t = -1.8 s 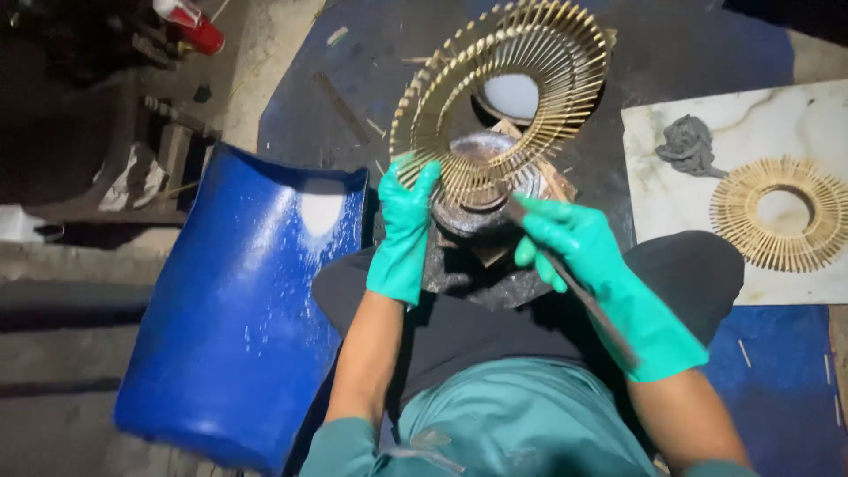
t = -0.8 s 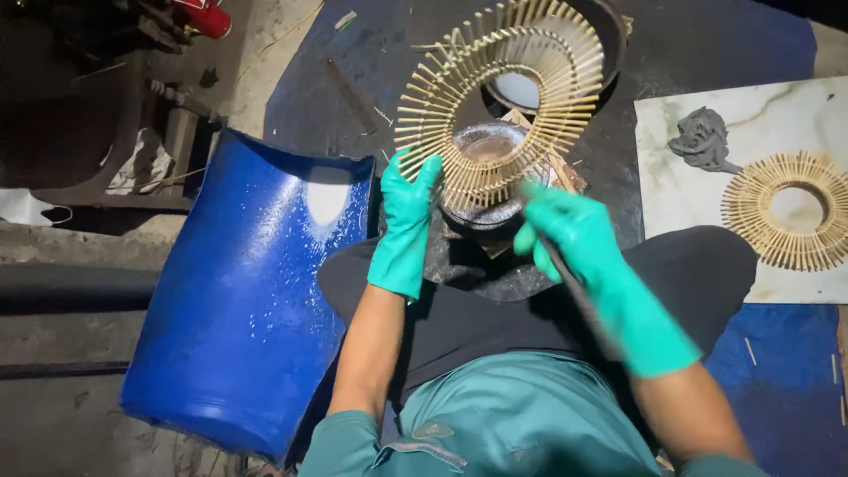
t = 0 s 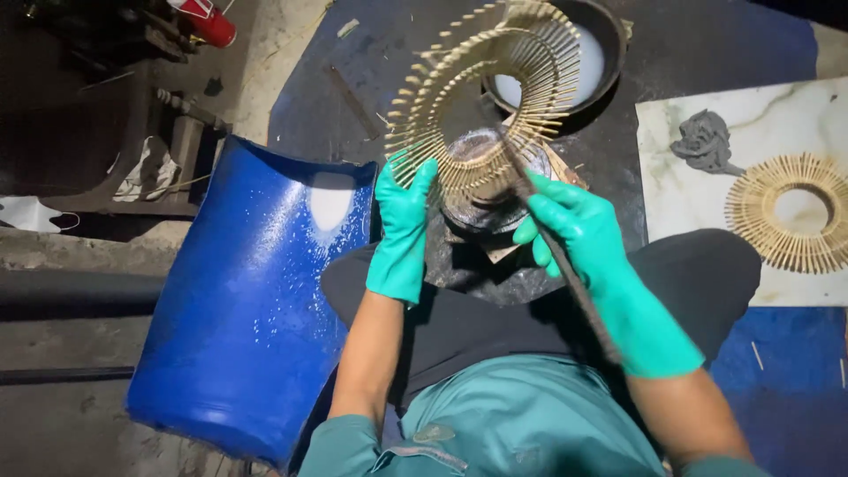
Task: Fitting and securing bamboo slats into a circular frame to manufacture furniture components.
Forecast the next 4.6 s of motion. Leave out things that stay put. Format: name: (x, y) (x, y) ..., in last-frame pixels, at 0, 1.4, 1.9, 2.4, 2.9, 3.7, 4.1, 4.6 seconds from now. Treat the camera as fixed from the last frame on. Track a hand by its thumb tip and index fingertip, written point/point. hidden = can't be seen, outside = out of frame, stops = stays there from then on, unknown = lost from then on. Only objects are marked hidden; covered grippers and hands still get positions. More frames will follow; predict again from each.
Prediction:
spoked bamboo ring: (482, 99) (477, 182) (476, 185) (475, 179) (482, 194) (477, 193) (476, 200) (482, 194)
long flat metal bar: (559, 249) (547, 198) (534, 176) (535, 174) hidden hidden hidden hidden
left hand: (437, 164)/(427, 147) (453, 251)/(454, 216) (436, 213)/(429, 203) (432, 208)/(417, 198) (443, 197)/(434, 178) (446, 192)/(446, 178) (462, 182)/(451, 185) (461, 182)/(455, 186)
right hand: (532, 201)/(519, 183) (532, 193)/(538, 198) (522, 183)/(526, 185) (522, 177)/(527, 183) (554, 205)/(557, 202) (512, 177)/(541, 155) (477, 175)/(498, 175) (477, 165)/(498, 166)

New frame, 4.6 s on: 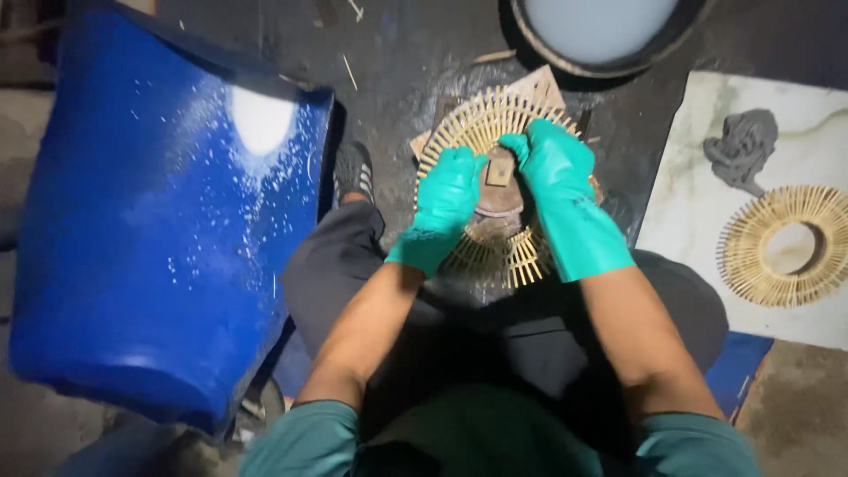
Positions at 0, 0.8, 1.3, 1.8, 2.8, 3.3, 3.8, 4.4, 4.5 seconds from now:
spoked bamboo ring: (504, 183) (502, 172) (512, 164) (509, 148) (526, 117) (523, 152) (513, 150) (488, 149) (486, 153)
round wooden disc with square peg: (498, 180) (498, 180) (498, 180) (498, 180) (498, 180) (498, 180) (498, 180) (499, 156) (497, 159)
left hand: (481, 159)/(469, 160) (468, 173)/(474, 135) (452, 155)/(461, 131) (436, 151)/(418, 123) (436, 115)/(431, 100) (446, 144)/(439, 110) (438, 143)/(425, 118) (496, 197)/(501, 115) (489, 196)/(498, 120)
right hand: (507, 134)/(534, 142) (509, 134)/(528, 139) (599, 114)/(621, 105) (579, 137)/(585, 146) (616, 177)/(599, 145) (617, 161)/(614, 156) (581, 147)/(584, 143) (579, 152)/(623, 124) (601, 140)/(642, 110)

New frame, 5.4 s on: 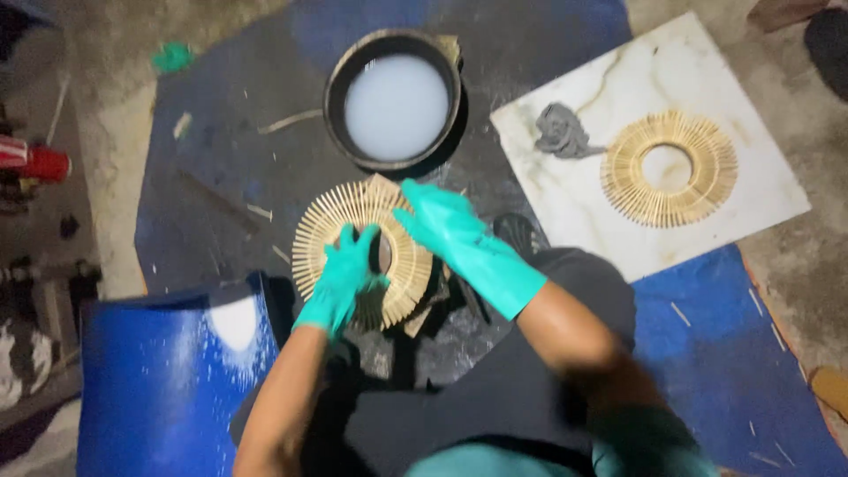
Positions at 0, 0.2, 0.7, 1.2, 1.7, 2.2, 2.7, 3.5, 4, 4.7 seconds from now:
spoked bamboo ring: (362, 254) (367, 259) (360, 254) (349, 279) (402, 271) (385, 267) (390, 269) (384, 268) stops
long flat metal bar: (457, 282) (457, 282) (457, 282) (457, 282) (457, 282) (457, 282) (454, 261) (466, 268) (389, 268) (361, 363)
round wooden disc with square peg: (366, 253) (367, 258) (353, 254) (352, 281) (404, 274) (390, 270) (393, 270) (389, 268) stops
left hand: (383, 285)/(371, 229) (380, 273)/(369, 241) (353, 261)/(343, 239) (214, 308)/(274, 274) (348, 278)/(339, 276) (408, 289)/(370, 246) (408, 294)/(379, 247) (405, 291)/(376, 243) (403, 291)/(381, 242) (402, 293)/(386, 242)
right hand: (399, 214)/(409, 185) (404, 211)/(416, 191) (410, 193)/(424, 171) (423, 206)/(417, 218) (457, 220)/(459, 225) (476, 280)/(496, 277) (479, 275)/(490, 267) (482, 280)/(495, 254) (475, 263)/(476, 239) (421, 342)/(408, 321)

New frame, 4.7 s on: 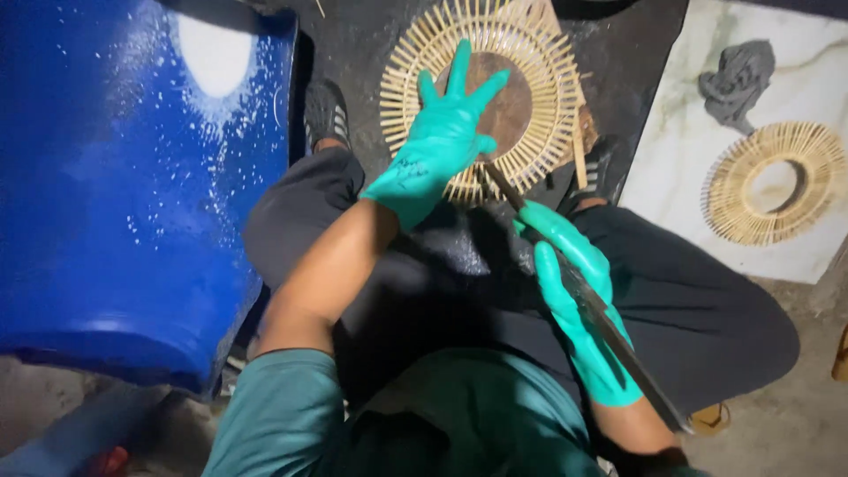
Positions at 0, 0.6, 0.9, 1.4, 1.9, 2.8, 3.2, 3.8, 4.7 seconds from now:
spoked bamboo ring: (480, 101) (481, 99) (481, 99) (486, 106) (484, 109) (482, 107) (483, 108) (482, 117) (484, 118)
long flat metal bar: (584, 297) (697, 309) hidden hidden (764, 283) (711, 372) (690, 387) (643, 453) (632, 414)
left hand: (484, 153)/(503, 75) (468, 151)/(509, 99) (486, 155)/(507, 83) (487, 159)/(504, 75) (489, 158)/(510, 79) (484, 158)/(496, 87) (489, 158)/(500, 90) (480, 161)/(495, 108) (491, 158)/(485, 87)
right hand: (535, 244)/(530, 211) (536, 235)/(531, 209) (553, 225)/(553, 202) (629, 224)/(642, 187) (582, 223)/(572, 206) (567, 233)/(570, 209) (556, 238)/(559, 216) (548, 249)/(546, 225) (548, 246)/(553, 223)

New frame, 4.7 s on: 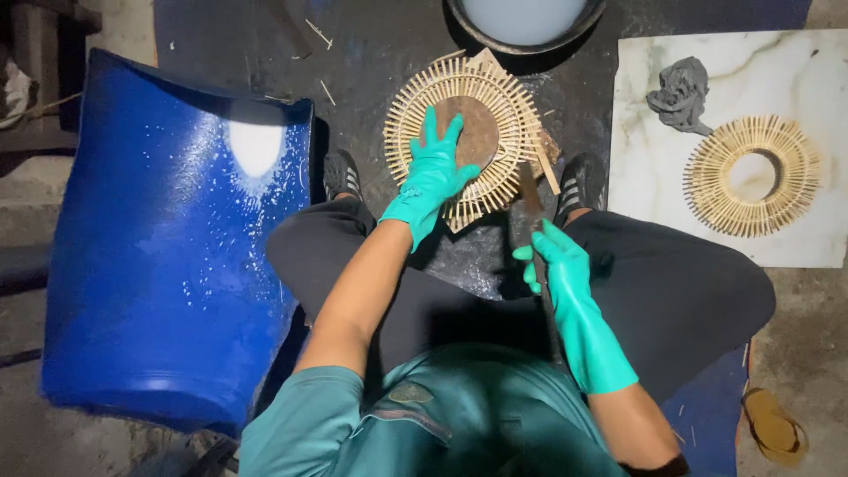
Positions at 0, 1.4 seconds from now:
long flat metal bar: (541, 262) (540, 244)

